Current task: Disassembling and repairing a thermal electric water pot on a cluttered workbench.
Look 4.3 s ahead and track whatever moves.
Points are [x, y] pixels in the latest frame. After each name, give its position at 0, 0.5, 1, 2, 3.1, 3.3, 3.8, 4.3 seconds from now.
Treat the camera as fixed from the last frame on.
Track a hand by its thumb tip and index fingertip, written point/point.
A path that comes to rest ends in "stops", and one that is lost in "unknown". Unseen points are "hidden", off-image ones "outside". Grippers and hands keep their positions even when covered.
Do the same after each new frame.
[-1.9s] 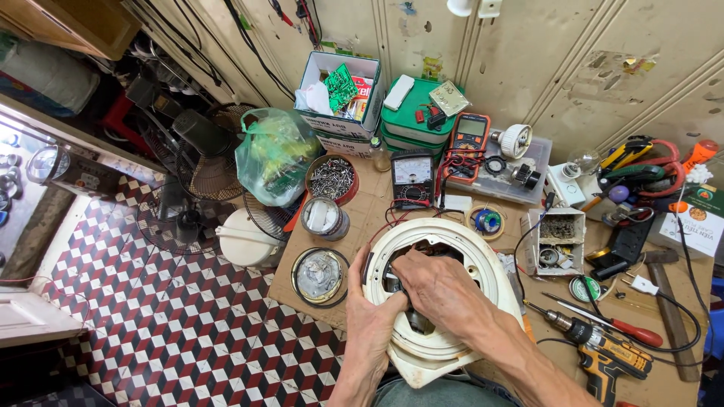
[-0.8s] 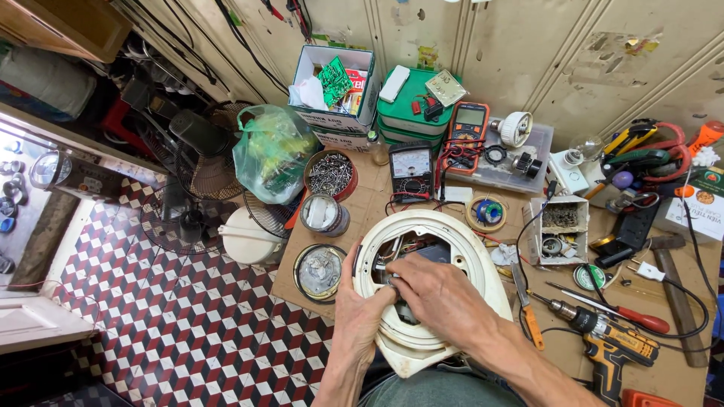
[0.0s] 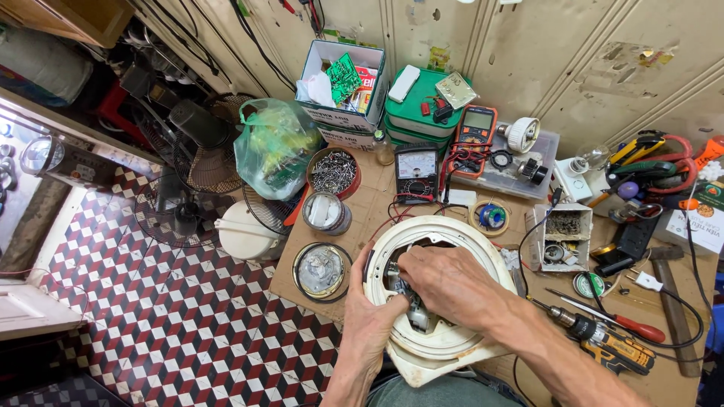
cream electric water pot body: [439, 294] [439, 294] [441, 295] [443, 300] [424, 290] [420, 291] [415, 296] [408, 293]
left hand: [404, 300]/[374, 245] [405, 302]/[375, 244] [410, 298]/[375, 245] [410, 301]/[378, 245] [393, 300]/[359, 251] [391, 304]/[357, 253] [385, 307]/[349, 253] [374, 314]/[342, 266]
right hand: [408, 280]/[410, 274] [435, 285]/[428, 275] [396, 283]/[398, 274] [401, 286]/[399, 275] [424, 292]/[421, 279] [634, 319]/[619, 314] [532, 337]/[538, 329] [579, 331]/[576, 326]

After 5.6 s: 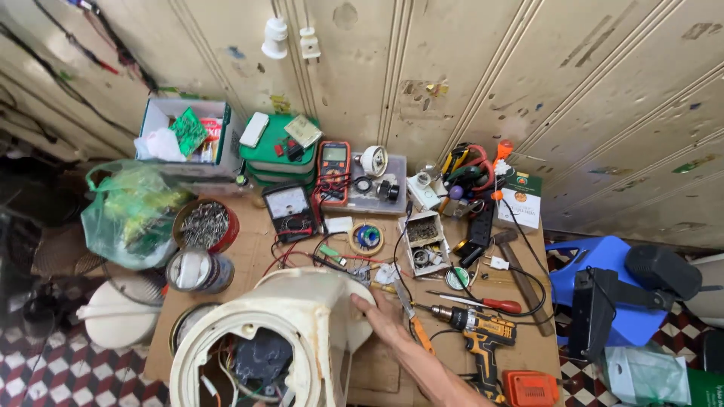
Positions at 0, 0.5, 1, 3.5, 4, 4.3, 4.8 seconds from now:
cream electric water pot body: [269, 343] [297, 377] [276, 344] hidden hidden hidden [381, 336]
right hand: [354, 299]/[374, 287] [325, 381]/[351, 321] [299, 330]/[329, 258] [482, 192]/[473, 186] [484, 190]/[477, 182] [473, 183]/[474, 183] [477, 166]/[477, 164]

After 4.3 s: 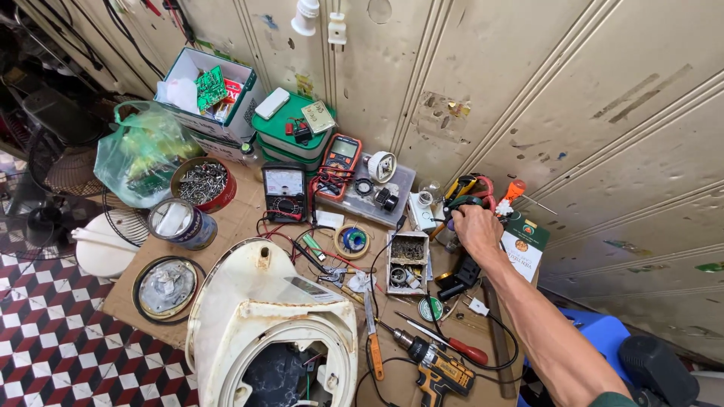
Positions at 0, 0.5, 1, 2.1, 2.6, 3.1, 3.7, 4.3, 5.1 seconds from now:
cream electric water pot body: hidden [299, 333] [297, 335] [287, 356] [288, 357] [291, 358] [292, 356] [298, 361] [298, 364]
orange-handled pliers: hidden [454, 209] [515, 219] outside outside outside outside outside outside
right hand: [455, 212]/[457, 213] [465, 197]/[467, 195] [538, 227]/[524, 235] outside outside outside outside outside outside

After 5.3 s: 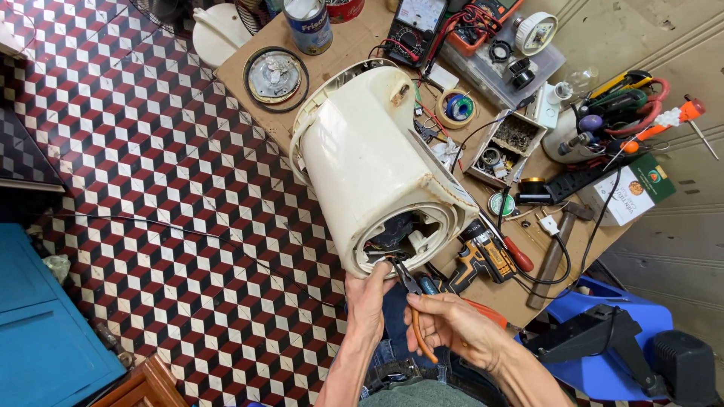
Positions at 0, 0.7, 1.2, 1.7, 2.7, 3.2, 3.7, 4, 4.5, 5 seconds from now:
left hand: [385, 263]/[383, 245] [388, 264]/[382, 244] [387, 263]/[381, 244] [387, 261]/[385, 244] [391, 265]/[385, 244] [392, 269]/[384, 246] [392, 269]/[392, 250] [398, 271]/[398, 258] [399, 271]/[389, 253] [399, 272]/[396, 255]
right hand: [414, 294]/[409, 322] [414, 285]/[410, 305] [417, 283]/[415, 309] [417, 284]/[416, 309] [412, 289]/[416, 316] [419, 285]/[416, 308] [415, 295]/[401, 316] [416, 293]/[406, 314] [414, 301]/[412, 329] [417, 302]/[415, 331]

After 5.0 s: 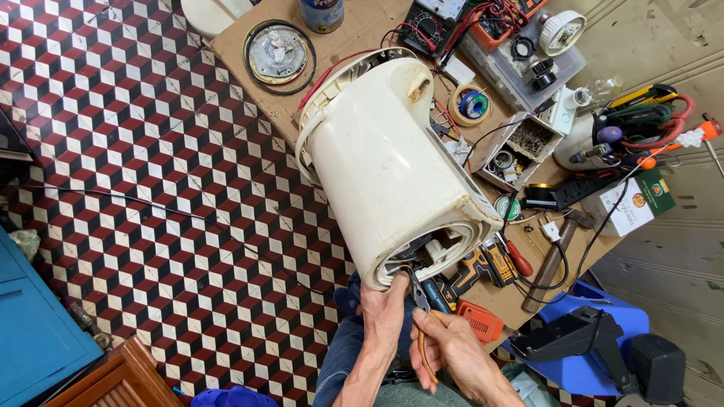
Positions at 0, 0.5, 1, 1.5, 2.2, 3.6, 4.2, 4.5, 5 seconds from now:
orange-handled pliers: [423, 319] [427, 319] [425, 323] [421, 324] [424, 319] [427, 323] [428, 322] [447, 325] [427, 325]
right hand: [421, 309]/[417, 339] [429, 307]/[420, 333] [430, 306]/[418, 326] [429, 304]/[412, 326] [427, 308]/[421, 346] [429, 306]/[421, 336] [431, 304]/[420, 328] [443, 311]/[435, 335] [430, 313]/[411, 332]

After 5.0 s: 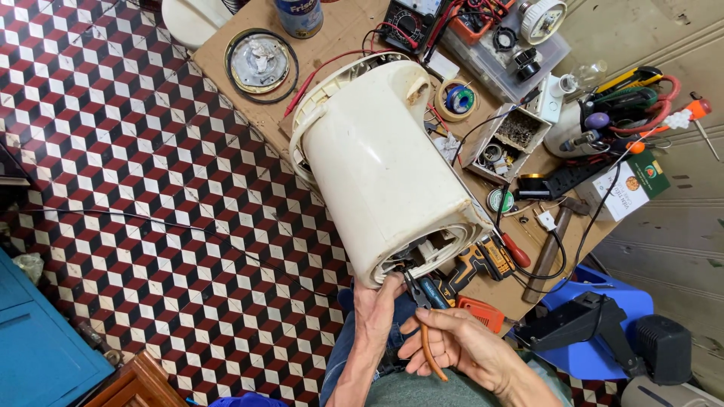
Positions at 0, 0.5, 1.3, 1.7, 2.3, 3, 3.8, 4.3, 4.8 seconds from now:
cream electric water pot body: [385, 170] [383, 168] [369, 152] [362, 140] [352, 120] [346, 113] [345, 96] [362, 120] [382, 124]
orange-handled pliers: [424, 321] [420, 316] [446, 239] hidden hidden [447, 242] [447, 242] [447, 242] hidden
left hand: [396, 273]/[396, 257] [392, 272]/[395, 252] [358, 216]/[351, 200] [352, 198]/[349, 188] [319, 197]/[306, 206] [356, 168]/[344, 160] [348, 161]/[337, 160] [355, 173]/[354, 156] [407, 189]/[400, 176]
right hand: [424, 310]/[406, 330] [422, 304]/[403, 324] [444, 241]/[451, 252] [393, 181]/[420, 156] [384, 172]/[450, 129] [366, 165]/[430, 129] [368, 157]/[429, 117] [394, 163]/[446, 116] [429, 175]/[472, 138]

